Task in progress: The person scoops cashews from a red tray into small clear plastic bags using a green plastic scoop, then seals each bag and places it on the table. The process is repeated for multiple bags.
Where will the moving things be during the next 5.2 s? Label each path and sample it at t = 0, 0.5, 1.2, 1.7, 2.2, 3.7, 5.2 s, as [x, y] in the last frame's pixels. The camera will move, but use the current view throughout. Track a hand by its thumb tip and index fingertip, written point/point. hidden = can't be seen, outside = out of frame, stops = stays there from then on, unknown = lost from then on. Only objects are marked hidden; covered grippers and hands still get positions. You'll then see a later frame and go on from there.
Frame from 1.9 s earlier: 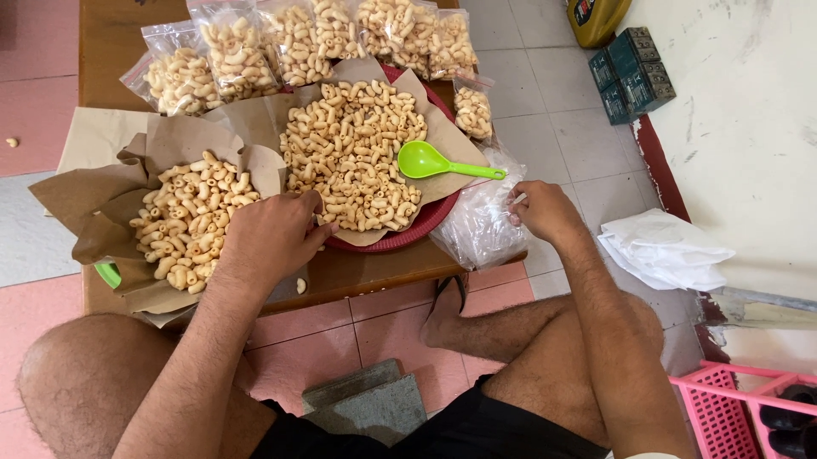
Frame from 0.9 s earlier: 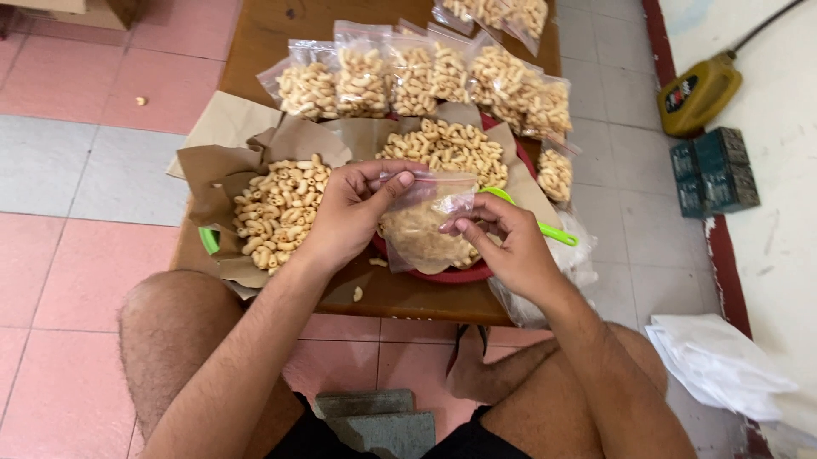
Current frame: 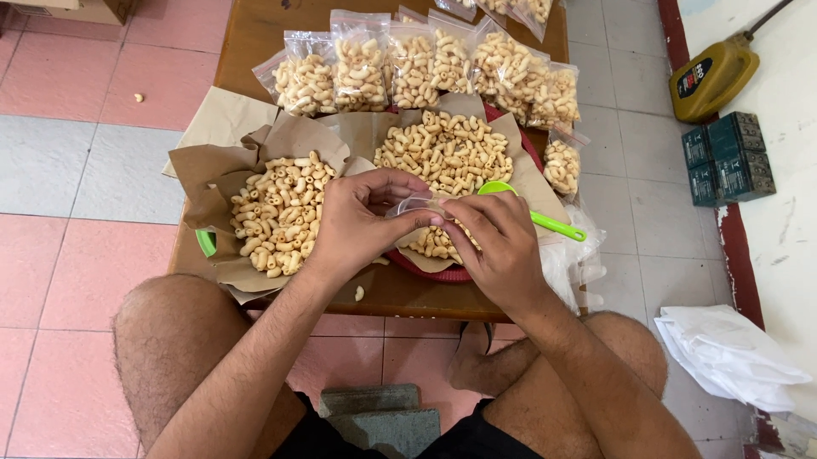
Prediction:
green plastic scoop: [523, 210] [523, 210] [523, 210] [534, 211] [504, 228] [482, 198] [490, 172]
small clear zip bag: [415, 219] [405, 247] [388, 215] [379, 218] [390, 227] [425, 204] [430, 195]
left hand: [442, 219]/[428, 190] [449, 273]/[454, 199] [419, 225]/[406, 178] [395, 238]/[377, 180] [403, 250]/[393, 187] [446, 223]/[423, 162] [453, 208]/[422, 155]
right hand: [442, 220]/[438, 203] [444, 242]/[443, 243] [556, 217]/[561, 205] [572, 223]/[562, 214] [541, 233]/[526, 226] [520, 218]/[505, 195] [537, 209]/[525, 181]

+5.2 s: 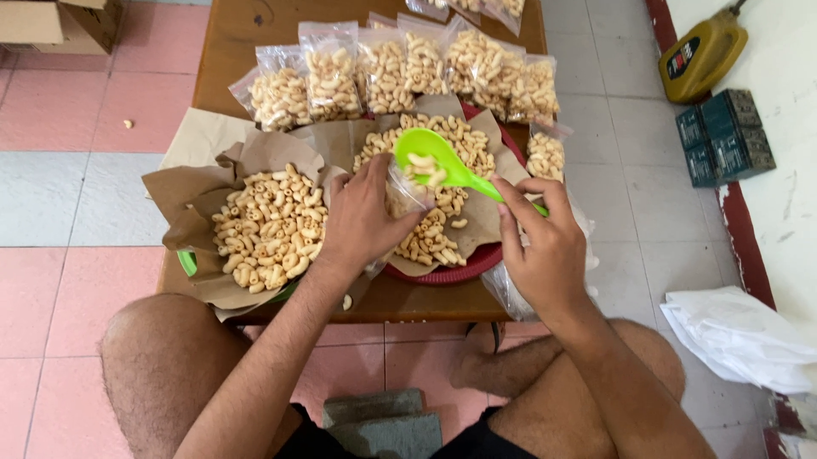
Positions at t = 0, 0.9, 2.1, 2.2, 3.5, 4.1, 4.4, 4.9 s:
green plastic scoop: [457, 172] [480, 238] [525, 158] [531, 164] [464, 209] [534, 182] [493, 207] [500, 184]
small clear zip bag: [403, 199] [364, 177] [361, 173] [362, 173] [403, 202] [372, 176] [390, 185] [403, 199]
left hand: [427, 211]/[392, 159] [404, 191]/[367, 125] [403, 185]/[362, 127] [404, 185]/[365, 127] [418, 230]/[398, 170] [405, 185]/[379, 138] [419, 214]/[402, 150] [415, 222]/[393, 157]
right hand: [507, 205]/[492, 179] [533, 239]/[504, 232] [552, 193]/[540, 172] [549, 197]/[538, 178] [504, 247]/[476, 216] [561, 207]/[549, 190] [522, 223]/[506, 209] [540, 216]/[521, 190]

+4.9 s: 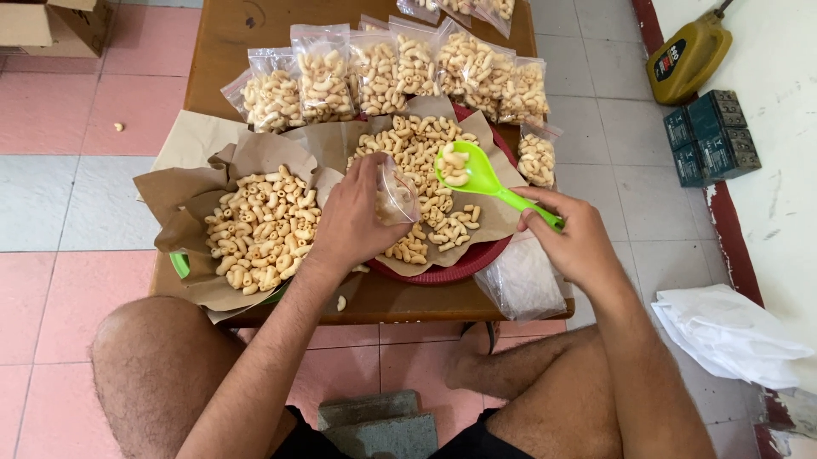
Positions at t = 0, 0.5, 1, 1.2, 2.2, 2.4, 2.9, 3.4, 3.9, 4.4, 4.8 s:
green plastic scoop: [492, 184] [454, 195] [500, 156] [517, 196] [483, 183] [446, 190] [519, 170] [479, 194] [488, 187] [450, 207] [510, 210]
small clear zip bag: [396, 199] [401, 197] [401, 190] [390, 190] [394, 199] [396, 198] [382, 186] [365, 183] [407, 219] [408, 212] [396, 199]
left hand: [408, 222]/[386, 157] [418, 218]/[392, 159] [425, 204]/[395, 154] [423, 210]/[394, 158] [412, 221]/[389, 166] [416, 218]/[393, 167] [415, 204]/[391, 153] [400, 200]/[371, 146] [426, 242]/[404, 192] [428, 230]/[406, 178] [426, 218]/[404, 164]
right hand: [531, 215]/[512, 189] [490, 233]/[471, 203] [535, 204]/[522, 175] [551, 214]/[532, 199] [519, 217]/[506, 187] [493, 232]/[472, 202] [540, 202]/[533, 181] [505, 220]/[491, 205] [528, 219]/[511, 192] [509, 244]/[484, 221] [546, 229]/[533, 216]

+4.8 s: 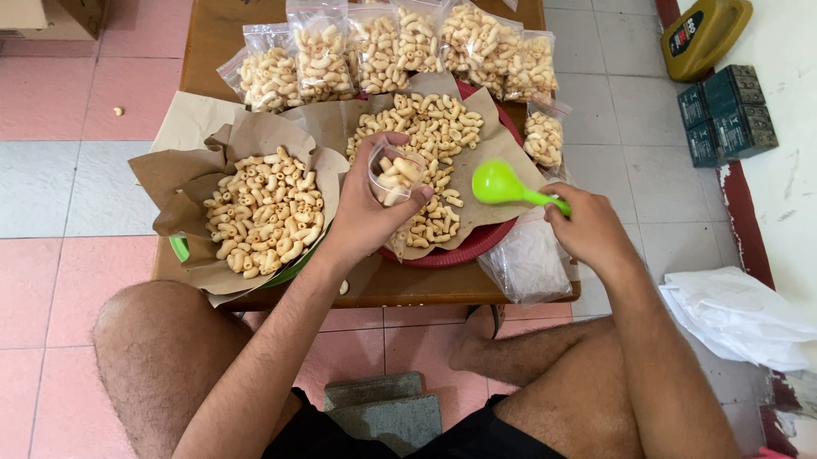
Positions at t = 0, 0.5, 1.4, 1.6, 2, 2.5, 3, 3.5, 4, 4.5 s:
green plastic scoop: [516, 190] [499, 173] stops
small clear zip bag: [397, 179] [421, 187] [450, 166] [448, 169] [444, 177] [437, 187] [438, 195] [437, 194] [440, 201] [433, 195]
left hand: [428, 198]/[405, 141] [464, 214]/[422, 148] [427, 206]/[426, 194] [417, 205]/[428, 199] [414, 217]/[420, 195] [415, 183]/[413, 186] [438, 188]/[433, 172] [427, 174]/[424, 157] [433, 180]/[428, 161] [423, 166]/[421, 154]
right hand: [553, 209]/[540, 196] [417, 270]/[431, 200] [452, 203]/[457, 165] [452, 202]/[461, 159] [457, 204]/[461, 169] [450, 211]/[454, 167] [435, 223]/[443, 177] [455, 191]/[447, 179] [463, 184]/[451, 178] [438, 212]/[447, 178]

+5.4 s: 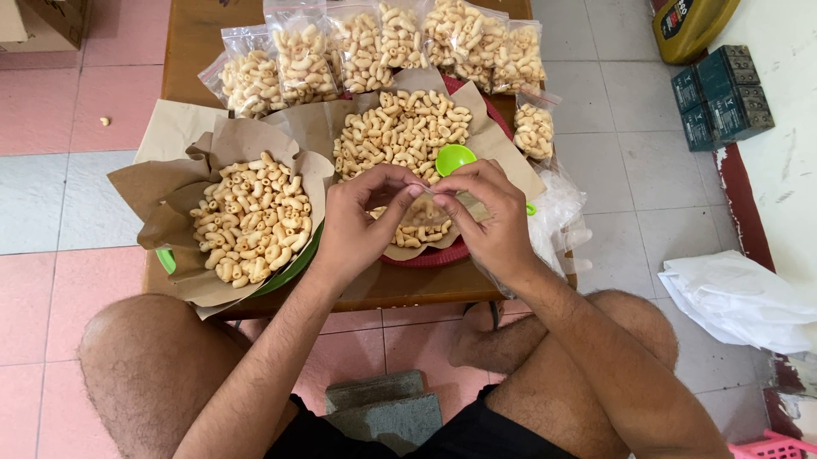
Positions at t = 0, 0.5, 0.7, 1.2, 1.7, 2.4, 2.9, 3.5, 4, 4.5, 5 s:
small clear zip bag: [420, 214] [419, 219] [420, 220] [422, 215] [420, 216] [415, 205] [411, 199] [536, 120] stops
left hand: [419, 188]/[421, 182] [418, 194]/[424, 195] [417, 194]/[425, 195] [414, 190]/[420, 189] [412, 189]/[416, 186] [396, 171]/[398, 170] [376, 158]/[378, 156] [385, 170]/[381, 143] [385, 173]/[384, 151] [331, 147]/[322, 124] [348, 156]/[341, 132]
right hand: [435, 192]/[433, 187] [433, 197]/[430, 188] [433, 194]/[430, 191] [432, 193]/[431, 193] [434, 191]/[436, 193] [451, 175]/[450, 171] [413, 235]/[418, 176] [540, 140]/[561, 118] [550, 137]/[563, 113] [555, 137]/[572, 109] [569, 161]/[583, 143]

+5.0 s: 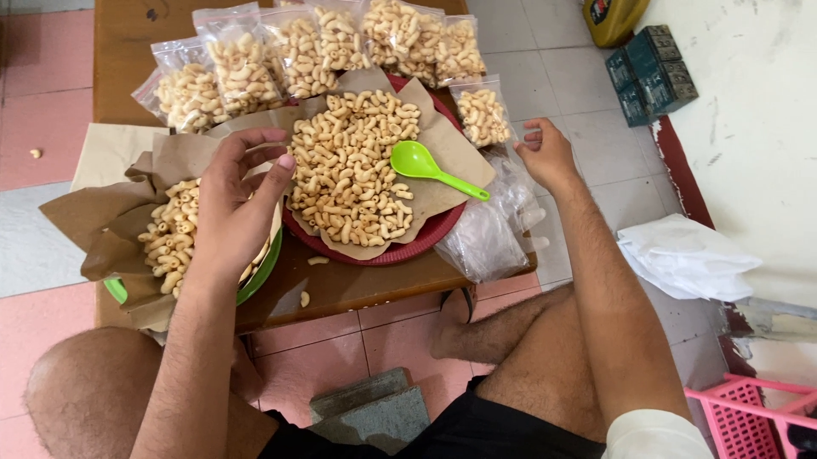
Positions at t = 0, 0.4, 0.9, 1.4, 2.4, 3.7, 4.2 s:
small clear zip bag: hidden [494, 227] [502, 224] [501, 216] [426, 188] [336, 214] [330, 229]
left hand: [292, 158]/[283, 136] [300, 161]/[293, 142] [302, 169]/[297, 163] [299, 171]/[294, 164] [360, 208]/[348, 165] [351, 204]/[331, 175] [353, 283]/[352, 189]
right hand: [516, 145]/[526, 126] [491, 222]/[508, 205] [513, 209]/[519, 205] [520, 206]/[530, 193] [447, 170]/[448, 157] [353, 185]/[347, 185] [352, 224]/[359, 227]

